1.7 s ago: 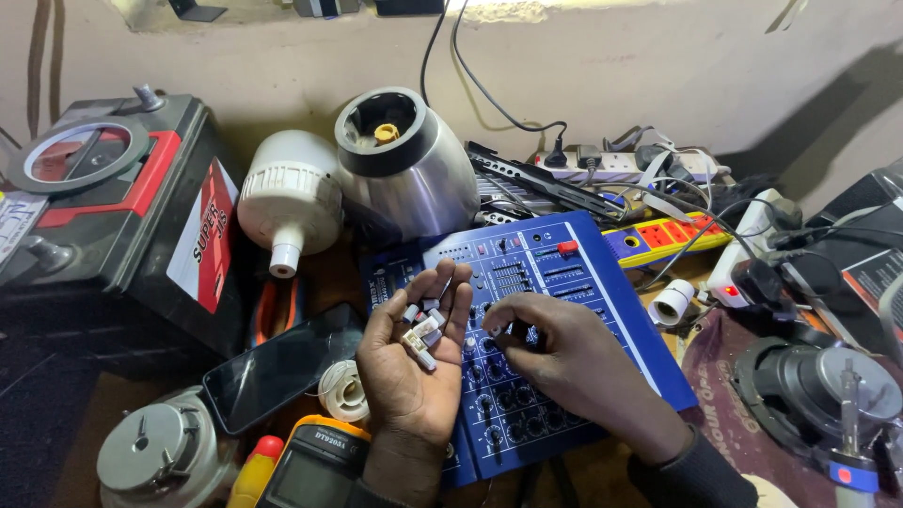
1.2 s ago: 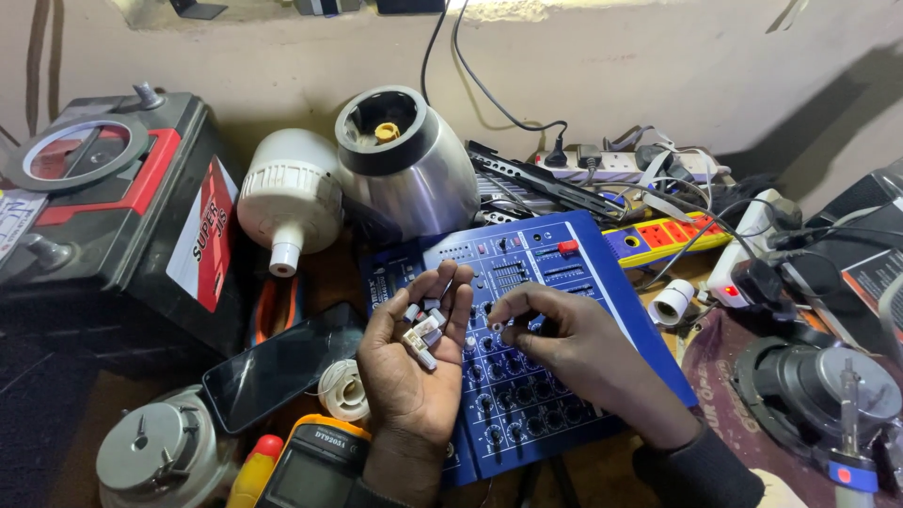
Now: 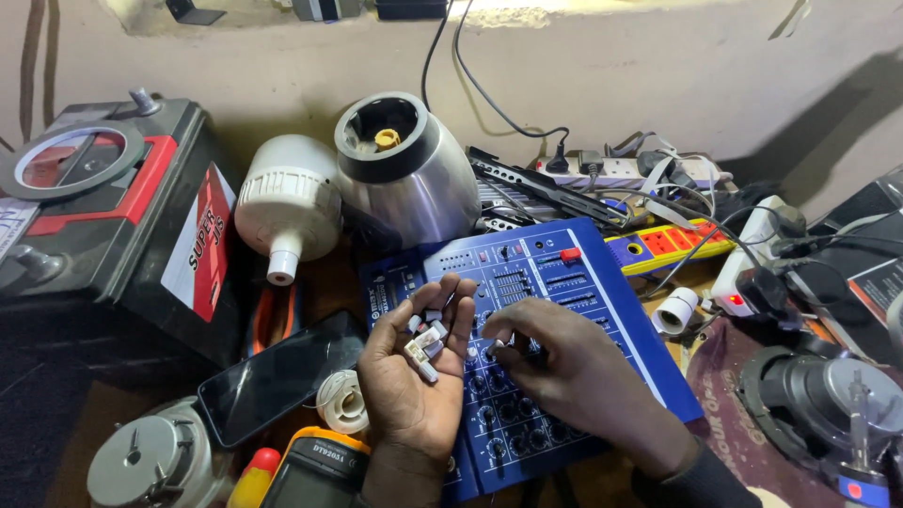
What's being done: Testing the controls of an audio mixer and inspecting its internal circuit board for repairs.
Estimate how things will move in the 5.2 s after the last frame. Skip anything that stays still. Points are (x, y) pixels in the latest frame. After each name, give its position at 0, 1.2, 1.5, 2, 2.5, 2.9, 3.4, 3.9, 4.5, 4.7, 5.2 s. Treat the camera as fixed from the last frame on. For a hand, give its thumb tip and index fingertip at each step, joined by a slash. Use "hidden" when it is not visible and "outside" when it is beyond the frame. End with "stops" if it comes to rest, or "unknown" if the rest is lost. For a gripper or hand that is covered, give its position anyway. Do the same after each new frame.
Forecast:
handful of small mixer knob caps: (425, 343) (469, 349) (434, 344) (429, 346) (434, 347) (435, 347) (445, 347) (468, 356) (422, 347) stops
white-topped knob cap: hidden (487, 338) (530, 315) (508, 342) (508, 342) (503, 343) stops
white-topped knob cap: hidden hidden hidden hidden hidden hidden hidden (486, 359) (537, 331) (524, 337) (523, 337)
left hand: (409, 301)/(434, 288) (457, 304)/(489, 272) (420, 298)/(448, 281) (420, 296)/(441, 284) (425, 300)/(447, 287) (427, 300)/(449, 288) (431, 298)/(466, 283) (462, 305)/(495, 276) (405, 301)/(436, 291) stops
right hand: (498, 361)/(487, 344) (500, 350)/(486, 338) (529, 326)/(523, 319) (507, 352)/(510, 344) (506, 356)/(508, 344) (503, 359)/(509, 348) (524, 319)/(516, 317) (481, 371)/(493, 361) (545, 336)/(531, 331) (531, 345)/(520, 337) (534, 351)/(515, 337)

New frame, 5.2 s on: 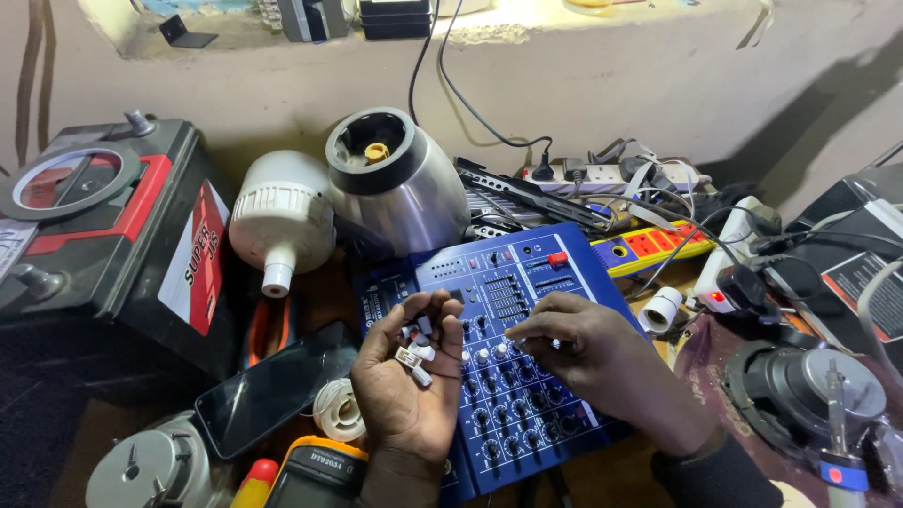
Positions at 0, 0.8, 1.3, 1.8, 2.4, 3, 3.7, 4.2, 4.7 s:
handful of small mixer knob caps: (415, 353) (414, 350) (411, 350) (410, 353) (410, 352) (410, 352) (412, 353) (414, 355) (436, 353)
white-topped knob cap: (514, 340) (493, 349) (486, 359) (477, 371) (468, 380) (483, 375) (474, 385) (476, 385) (491, 379)
left hand: (400, 307)/(423, 299) (401, 305)/(422, 296) (404, 309)/(420, 301) (399, 310)/(416, 305) (400, 310)/(414, 306) (401, 309)/(416, 304) (403, 312)/(418, 305) (405, 311)/(421, 305) (428, 306)/(456, 294)
right hand: (524, 353)/(506, 340) (496, 360)/(490, 349) (492, 354)/(503, 353) (485, 377)/(476, 366) (478, 391)/(461, 381) (499, 373)/(466, 356) (499, 387)/(482, 381) (495, 388)/(484, 393) (510, 369)/(503, 368)

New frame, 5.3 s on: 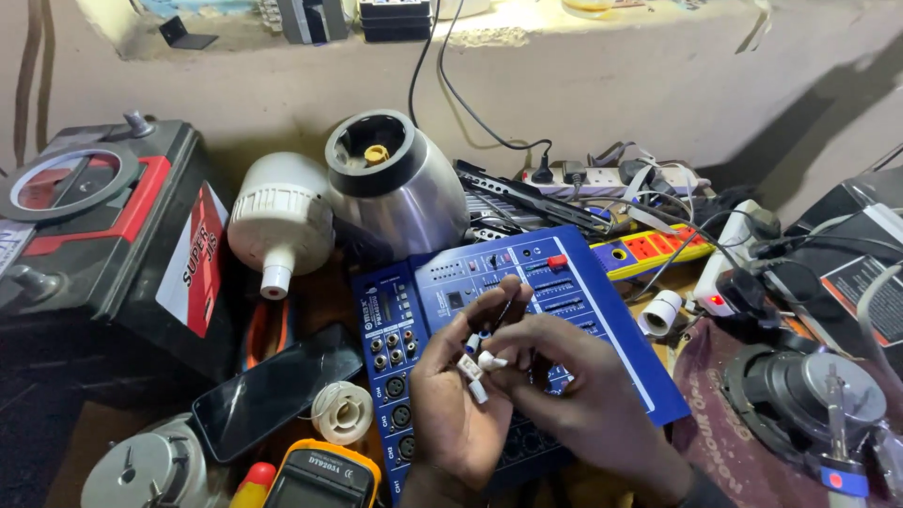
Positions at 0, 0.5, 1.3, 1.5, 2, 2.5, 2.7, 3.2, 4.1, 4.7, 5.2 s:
handful of small mixer knob caps: (473, 367) (411, 359) (414, 358) (412, 358) (413, 359) (415, 361) (415, 361) (470, 370) (448, 362) (436, 359) (438, 361)
white fader cap: (490, 361) (583, 281) (562, 276) stops
cream fader cap: hidden hidden hidden hidden hidden hidden hidden (466, 364) (588, 280) (568, 300) (570, 302)
left hand: (464, 313)/(499, 291) (397, 313)/(419, 307) (406, 313)/(424, 304) (405, 313)/(425, 305) (406, 315)/(425, 307) (409, 315)/(427, 308) (410, 314)/(430, 306) (449, 307)/(501, 286) (426, 309)/(463, 294) (420, 309)/(448, 296) (426, 313)/(450, 301)
right hand: (499, 373)/(490, 354) (589, 287)/(580, 275) (568, 279)/(563, 270) (572, 281)/(563, 274) (570, 280)/(563, 269) (591, 296)/(565, 283) (601, 300)/(568, 275) (489, 371)/(474, 345) (592, 287)/(594, 283) (572, 307)/(566, 296) (602, 310)/(569, 288)

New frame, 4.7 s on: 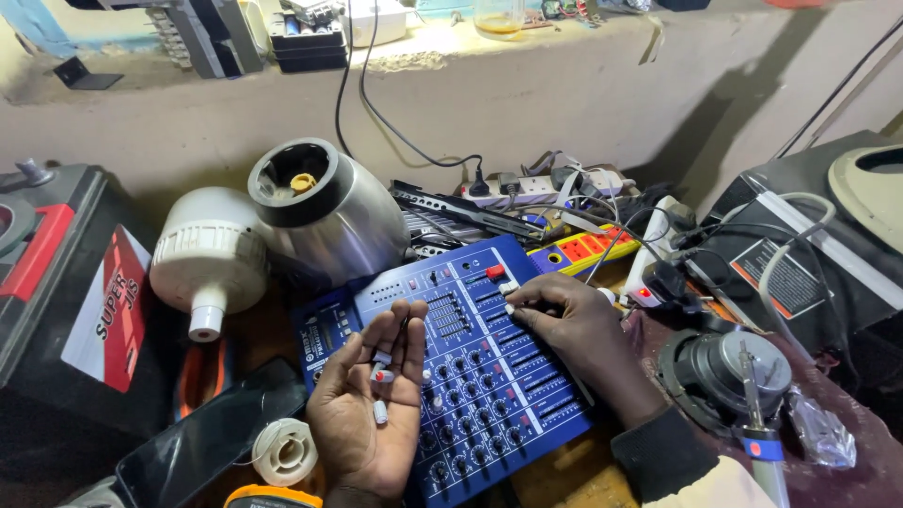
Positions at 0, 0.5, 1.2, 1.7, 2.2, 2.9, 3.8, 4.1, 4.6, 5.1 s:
handful of small mixer knob caps: (381, 382) (383, 385) (430, 396) (371, 396) (355, 399) stops
red-topped knob cap: (382, 375) (384, 378) (438, 362) (497, 337) (476, 354) (484, 374) (487, 379) stops
left hand: (360, 334)/(388, 318) (367, 337)/(390, 322) (398, 333)/(451, 305) (350, 336)/(381, 322) (341, 340)/(363, 340) stops
right hand: (514, 314)/(508, 303) (542, 314)/(510, 296) (440, 373)/(439, 360) (508, 346)/(492, 338) (482, 357)/(471, 352) (494, 379)/(481, 375) (495, 393)/(487, 386) (486, 395)/(493, 384) (496, 390)/(485, 388) (490, 398)/(477, 391)

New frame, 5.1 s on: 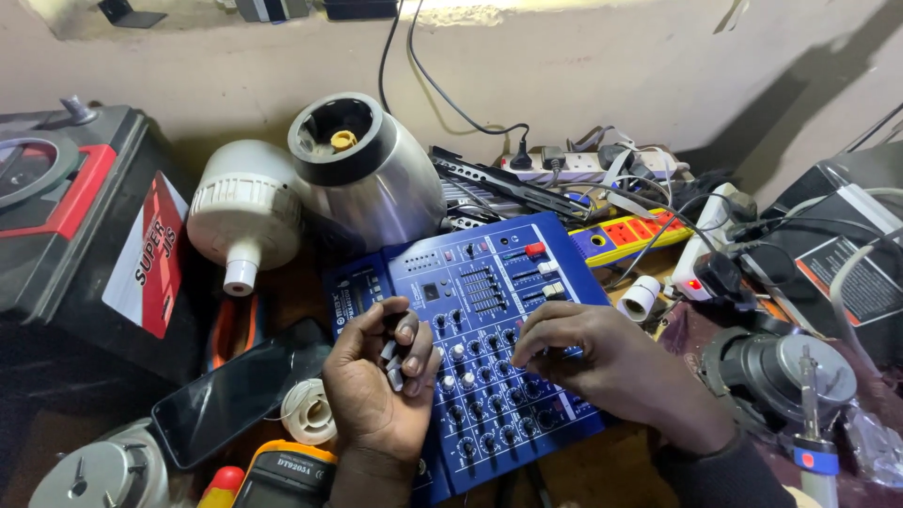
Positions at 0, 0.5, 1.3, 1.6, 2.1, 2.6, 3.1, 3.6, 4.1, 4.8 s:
handful of small mixer knob caps: (392, 364) (393, 367) (451, 383) (426, 369) (368, 363) (383, 364) (455, 389) (418, 384) (401, 379) (405, 381)
red-topped knob cap: (518, 363) (515, 351) hidden hidden hidden hidden hidden (511, 335) stops
grey knob cap: hidden hidden (449, 360) (533, 292) (509, 317) (508, 335) hidden hidden hidden hidden
grey knob cap: hidden hidden hidden (426, 350) (363, 344) (380, 347) (454, 361) (530, 302) (497, 332) (491, 337)
left hand: (380, 307)/(403, 307) (382, 307)/(404, 308) (435, 308)/(486, 287) (410, 305)/(446, 292) (346, 307)/(364, 299) (366, 307)/(382, 303) (439, 311)/(489, 300) (390, 303)/(427, 292) (378, 307)/(398, 302) (387, 309)/(405, 305)
right hand: (524, 378)/(512, 370) (530, 370)/(518, 362) (468, 378)/(446, 362) (543, 301)/(536, 287) (516, 324)/(507, 317) (522, 345)/(500, 334) (470, 373)/(455, 343) (525, 314)/(528, 306) (507, 349)/(491, 331) (499, 352)/(488, 332)

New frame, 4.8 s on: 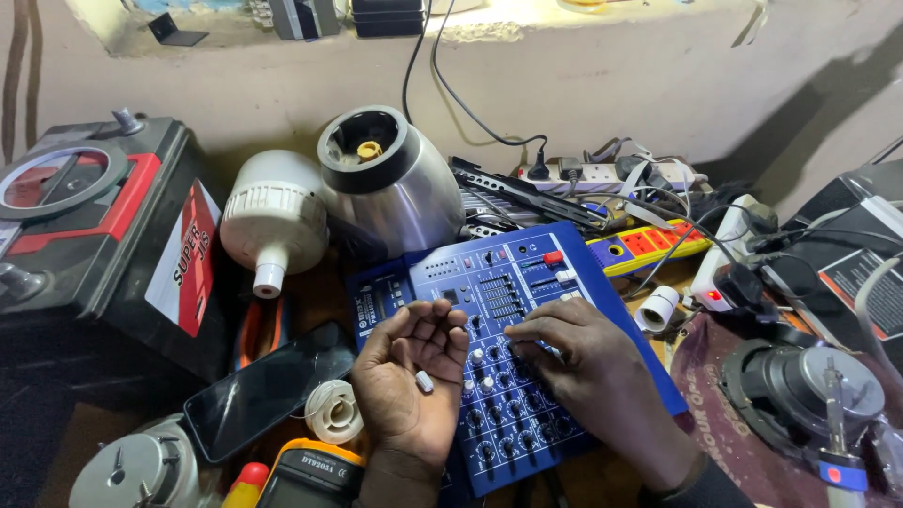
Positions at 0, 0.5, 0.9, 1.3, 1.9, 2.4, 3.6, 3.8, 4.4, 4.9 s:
grey knob cap: (509, 340) (506, 342) hidden hidden hidden hidden hidden hidden (492, 352) (492, 352)
pale grey knob cap: hidden hidden hidden (477, 393) (536, 339) (522, 364) (522, 369) stops
left hand: (408, 311)/(426, 307) (412, 312)/(429, 308) (423, 304)/(460, 296) (451, 313)/(502, 306) (386, 308)/(406, 304) (396, 312)/(416, 306) (400, 313)/(420, 309) (402, 312)/(421, 309) (391, 311)/(410, 308) (394, 317)/(387, 304)
right hand: (517, 355)/(506, 334) (517, 358)/(501, 338) (522, 345)/(501, 326) (482, 396)/(483, 382) (535, 346)/(530, 345) (536, 380)/(515, 372) (520, 384)/(524, 377) (513, 380)/(518, 378) (574, 301)/(563, 293) (595, 292)/(593, 274)

